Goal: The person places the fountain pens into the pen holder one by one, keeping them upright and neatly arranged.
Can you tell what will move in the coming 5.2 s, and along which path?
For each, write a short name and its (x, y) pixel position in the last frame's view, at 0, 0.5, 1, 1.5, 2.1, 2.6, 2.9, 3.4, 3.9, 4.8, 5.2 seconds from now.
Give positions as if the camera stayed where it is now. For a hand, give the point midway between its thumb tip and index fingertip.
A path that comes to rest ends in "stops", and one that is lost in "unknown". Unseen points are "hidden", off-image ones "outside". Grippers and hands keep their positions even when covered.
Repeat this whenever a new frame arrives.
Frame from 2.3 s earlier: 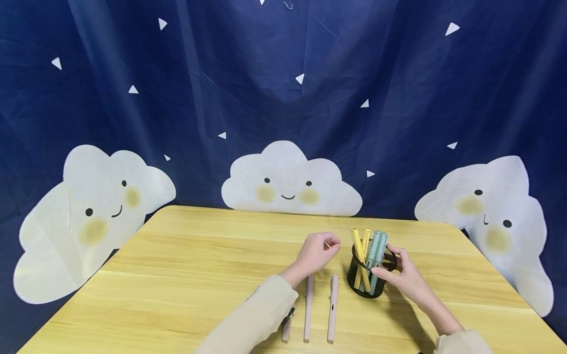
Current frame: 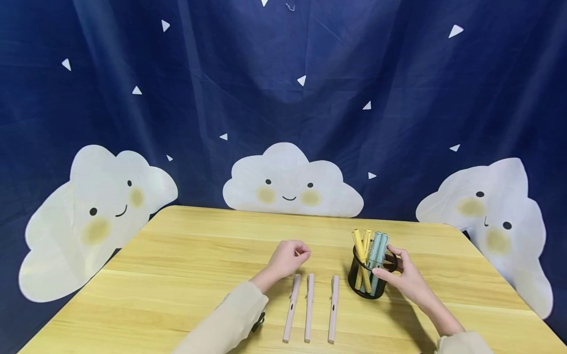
pale pink fountain pen: (291, 308) (291, 308) (291, 308) (291, 308) (294, 312) (293, 311) (292, 310) (287, 309) (282, 307) (287, 296) (290, 293)
left hand: (308, 255) (300, 264) (295, 275) (297, 284) (300, 287) (301, 289) (300, 288) (296, 287) (293, 288) (296, 277) (298, 274)

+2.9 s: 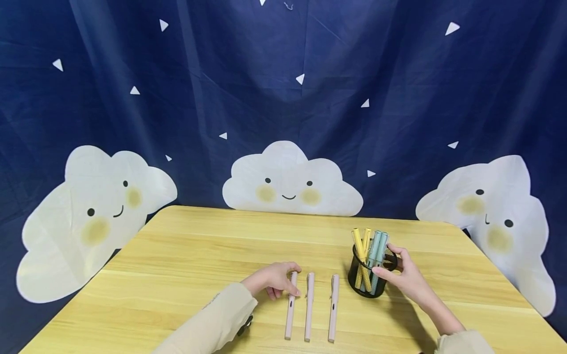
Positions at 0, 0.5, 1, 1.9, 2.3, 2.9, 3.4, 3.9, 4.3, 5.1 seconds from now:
pale pink fountain pen: (291, 306) (286, 304) (281, 302) (285, 291) (288, 288) (294, 284) (297, 278) (303, 278) (310, 277) (323, 271)
left hand: (299, 285) (296, 285) (293, 285) (295, 274) (297, 271) (305, 267) (311, 262) (316, 260) (323, 259) (335, 254)

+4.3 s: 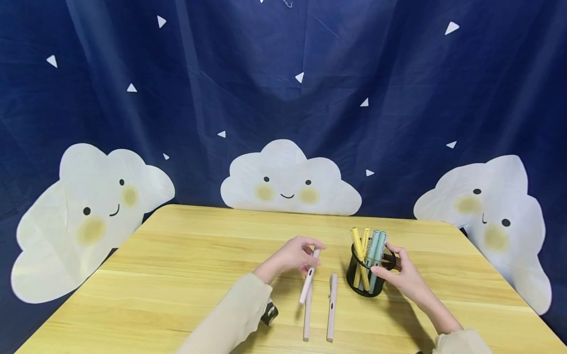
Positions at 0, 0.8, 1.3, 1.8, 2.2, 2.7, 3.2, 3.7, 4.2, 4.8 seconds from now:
pale pink fountain pen: (309, 276) (322, 271) (328, 267) (333, 262) (337, 258) (345, 253) (352, 247) (360, 244) (363, 239) (358, 233)
left hand: (322, 258) (334, 253) (339, 249) (343, 242) (346, 238) (354, 232) (359, 227) (363, 221) (364, 216) (358, 213)

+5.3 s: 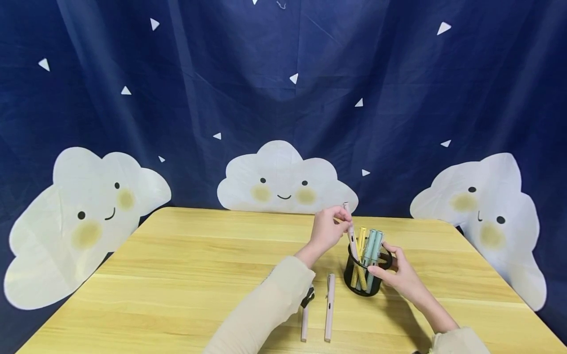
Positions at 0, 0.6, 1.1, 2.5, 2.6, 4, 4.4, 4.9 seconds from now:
pale pink fountain pen: (352, 235) (353, 242) (353, 248) (356, 255) stops
left hand: (350, 223) (352, 229) (352, 236) (349, 229) (351, 231) (341, 240) (334, 243) (328, 245)

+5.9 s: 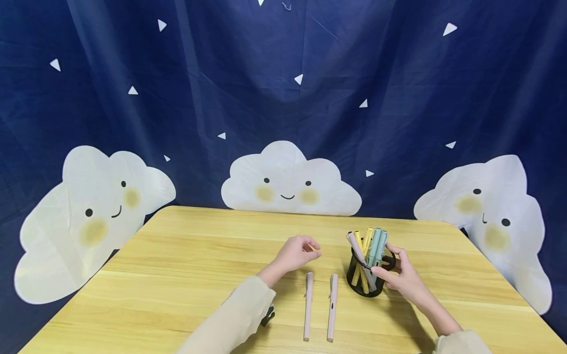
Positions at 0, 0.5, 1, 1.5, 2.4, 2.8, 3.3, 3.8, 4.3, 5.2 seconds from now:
pale pink fountain pen: (308, 307) (308, 307) (308, 307) (308, 307) (308, 307) (307, 306) (307, 307) (301, 305) (307, 295) (318, 289)
left hand: (319, 254) (313, 262) (310, 271) (308, 278) (310, 282) (312, 284) (310, 287) (307, 287) (312, 276) (324, 264)

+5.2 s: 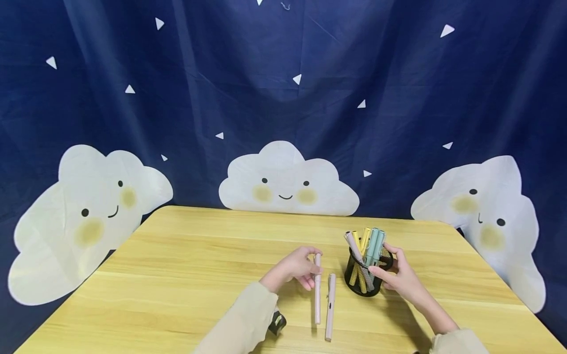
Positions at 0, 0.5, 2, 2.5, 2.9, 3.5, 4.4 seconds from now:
pale pink fountain pen: (317, 289) (318, 283) (339, 264) (347, 250) (353, 243) (354, 235) (353, 235)
left hand: (322, 264) (329, 258) (342, 244) (347, 231) (348, 223) (347, 214) (345, 212)

